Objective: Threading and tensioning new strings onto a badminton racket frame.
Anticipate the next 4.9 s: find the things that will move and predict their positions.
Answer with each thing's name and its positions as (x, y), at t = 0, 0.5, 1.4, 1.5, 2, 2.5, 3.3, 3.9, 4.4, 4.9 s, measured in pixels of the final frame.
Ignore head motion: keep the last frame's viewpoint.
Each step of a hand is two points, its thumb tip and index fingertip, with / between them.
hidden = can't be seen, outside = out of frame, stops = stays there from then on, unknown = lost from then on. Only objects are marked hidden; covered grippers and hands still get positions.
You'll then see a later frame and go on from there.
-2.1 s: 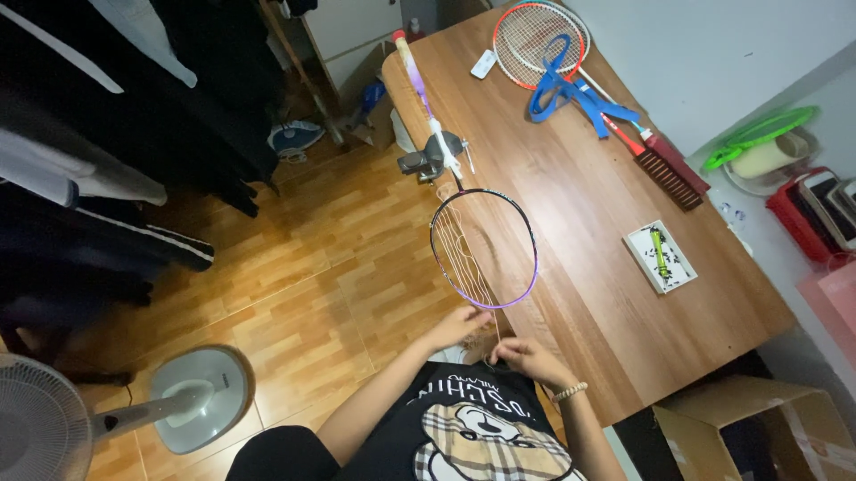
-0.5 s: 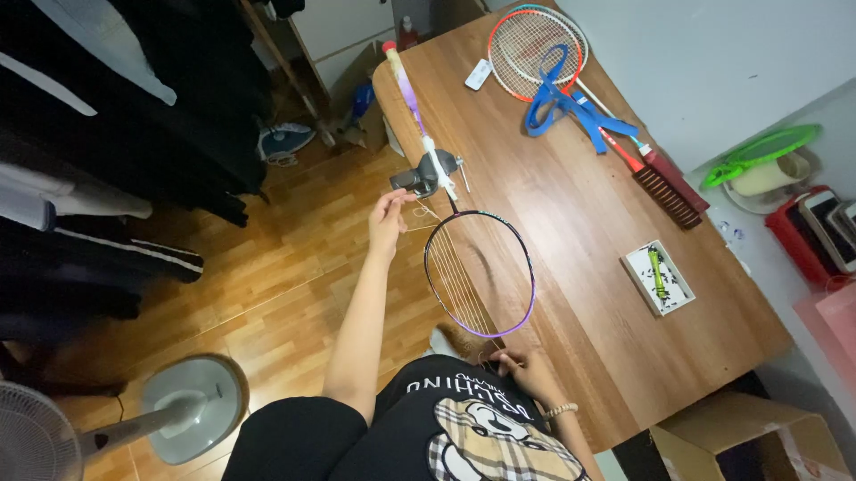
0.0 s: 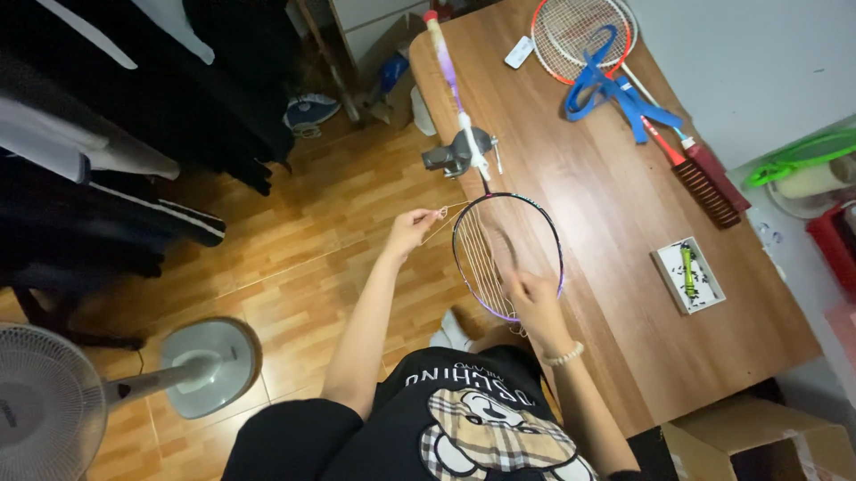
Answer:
thin cream racket string: (452, 211) (444, 210) (449, 204) (451, 200) (453, 208) (457, 207) (457, 199) (462, 195) (460, 200) (468, 221)
left hand: (435, 215)/(440, 215) (433, 215)/(439, 224) (432, 218)/(435, 218) (435, 215)/(438, 211) (442, 222)/(445, 217) (448, 218)/(450, 210) (443, 206)/(446, 197) (450, 208)/(453, 203) (462, 211)/(466, 204) (452, 204)/(457, 195)
right hand: (511, 275)/(508, 290) (448, 212)/(449, 201) (460, 199)/(458, 202) (462, 195)/(460, 197) (460, 195)/(463, 194) (477, 185)/(475, 186) (478, 186)/(474, 192) (470, 174)/(471, 180) (458, 187)/(456, 185) (471, 215)/(479, 200)

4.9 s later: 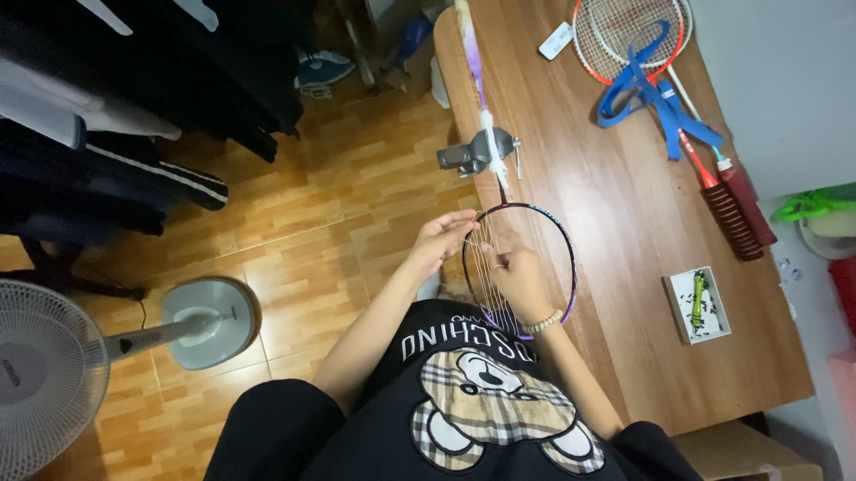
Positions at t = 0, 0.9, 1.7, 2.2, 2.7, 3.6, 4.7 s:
left hand: (466, 223)/(472, 212) (473, 258)/(474, 254) (473, 250)/(478, 246) (472, 246)/(478, 245) (475, 252)/(477, 251) (472, 259)/(476, 255) (480, 260)/(482, 259)
right hand: (486, 246)/(496, 228) (485, 254)/(485, 249) (485, 250)/(486, 248) (484, 249)/(484, 244) (485, 249)/(486, 246) (482, 258)/(482, 251) (490, 262)/(491, 273)

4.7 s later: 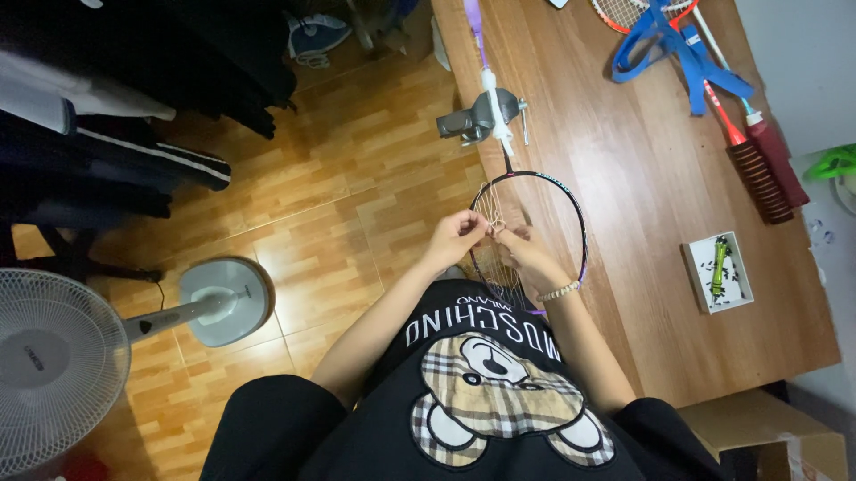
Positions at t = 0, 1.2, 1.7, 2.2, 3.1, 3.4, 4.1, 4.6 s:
thin cream racket string: (491, 224) (492, 221) (492, 220) (484, 221) (447, 196) (450, 193) (506, 244) (508, 255)
left hand: (486, 228)/(487, 226) (475, 218)/(475, 217) (473, 215)/(473, 215) (461, 211)/(462, 213) (388, 194)/(388, 197) (379, 193)/(380, 194) (481, 259)/(490, 260) (511, 304)/(521, 298)
right hand: (495, 230)/(497, 240) (514, 218)/(515, 234) (520, 213)/(521, 234) (512, 216)/(515, 237) (508, 186)/(497, 192) (509, 189)/(499, 192) (512, 305)/(519, 319) (508, 325)/(503, 319)

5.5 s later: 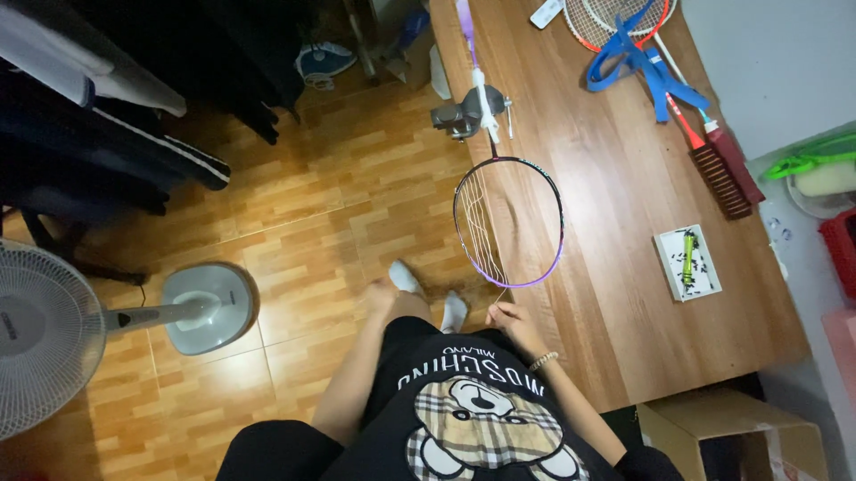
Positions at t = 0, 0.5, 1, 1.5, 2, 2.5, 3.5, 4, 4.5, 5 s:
thin cream racket string: (500, 294) (505, 293) (495, 298) (487, 295) (488, 295) (489, 295) (487, 287) (493, 269) (489, 232) (477, 179)
left hand: (391, 276)/(393, 278) (500, 313)/(498, 320) (476, 320)/(483, 320) (469, 304)/(471, 308) (469, 304)/(470, 309) (471, 307)/(474, 312) (465, 294)/(469, 297) (460, 281)/(467, 286) (455, 263)/(467, 267) (470, 163)/(476, 149)
right hand: (490, 308)/(489, 322) (485, 329)/(480, 326) (508, 298)/(500, 306) (503, 298)/(497, 293) (507, 296)/(500, 291) (503, 294)/(503, 292) (503, 280)/(499, 279) (522, 248)/(524, 249) (515, 188)/(515, 192) (475, 160)/(475, 157)

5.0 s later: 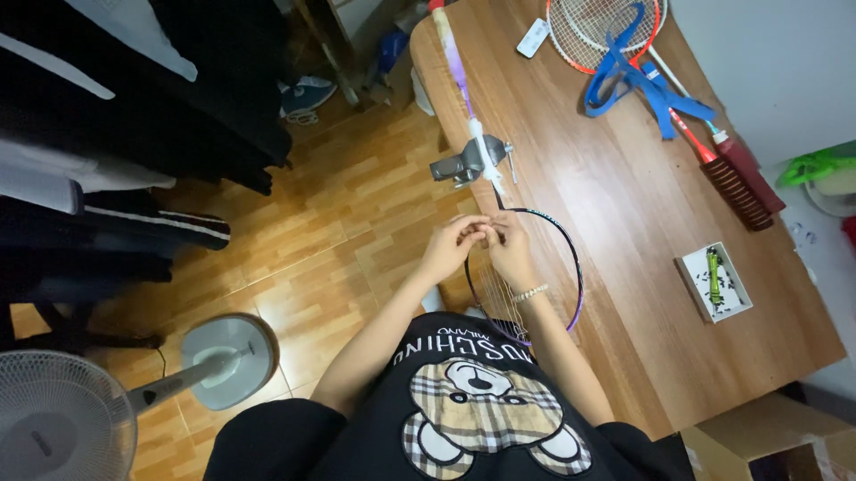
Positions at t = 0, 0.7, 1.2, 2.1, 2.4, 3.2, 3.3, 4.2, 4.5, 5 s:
thin cream racket string: (491, 247) (494, 239) (489, 235) (489, 232) (489, 232) (488, 221) (488, 221) (443, 219) (427, 205) (419, 199)
left hand: (482, 235)/(487, 219) (478, 216)/(482, 207) (477, 220)/(488, 212) (476, 215)/(487, 212) (477, 214)/(488, 211) (472, 194)/(481, 200) (463, 188)/(463, 195) (394, 202)/(396, 192) (374, 193)/(377, 182) (380, 189)/(382, 194)
right hand: (486, 225)/(485, 222) (500, 232)/(499, 230) (495, 230)/(497, 230) (493, 226)/(496, 228) (493, 225)/(497, 226) (496, 226)/(500, 226) (498, 232)/(503, 231) (472, 216)/(479, 211) (471, 217)/(461, 203) (440, 200)/(439, 190)

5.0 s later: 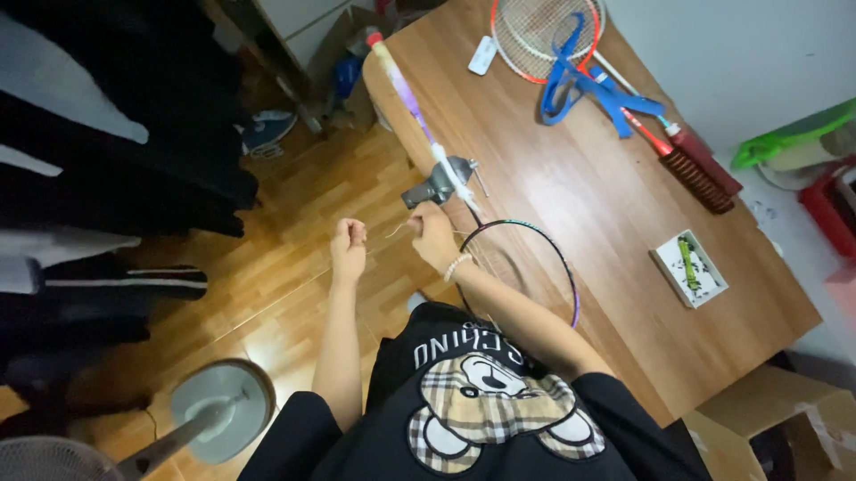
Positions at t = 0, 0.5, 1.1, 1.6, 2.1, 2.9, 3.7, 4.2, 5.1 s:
thin cream racket string: (399, 228) (416, 254) (379, 248) (429, 283) (431, 228) (396, 229) (453, 236) (459, 223) (463, 232)
left hand: (358, 223)/(361, 228) (334, 259)/(339, 256) (329, 269)/(338, 259) (452, 250)/(456, 256) (406, 205)/(404, 211) (322, 249)/(323, 241) (437, 243)/(442, 240) (434, 219)/(440, 219) (375, 238)/(382, 233)
right hand: (419, 228)/(417, 218) (338, 288)/(334, 285) (403, 238)/(399, 236) (413, 292)/(409, 290) (434, 262)/(434, 240) (412, 246)/(404, 242) (410, 261)/(405, 254) (435, 245)/(430, 233) (446, 230)/(440, 242)

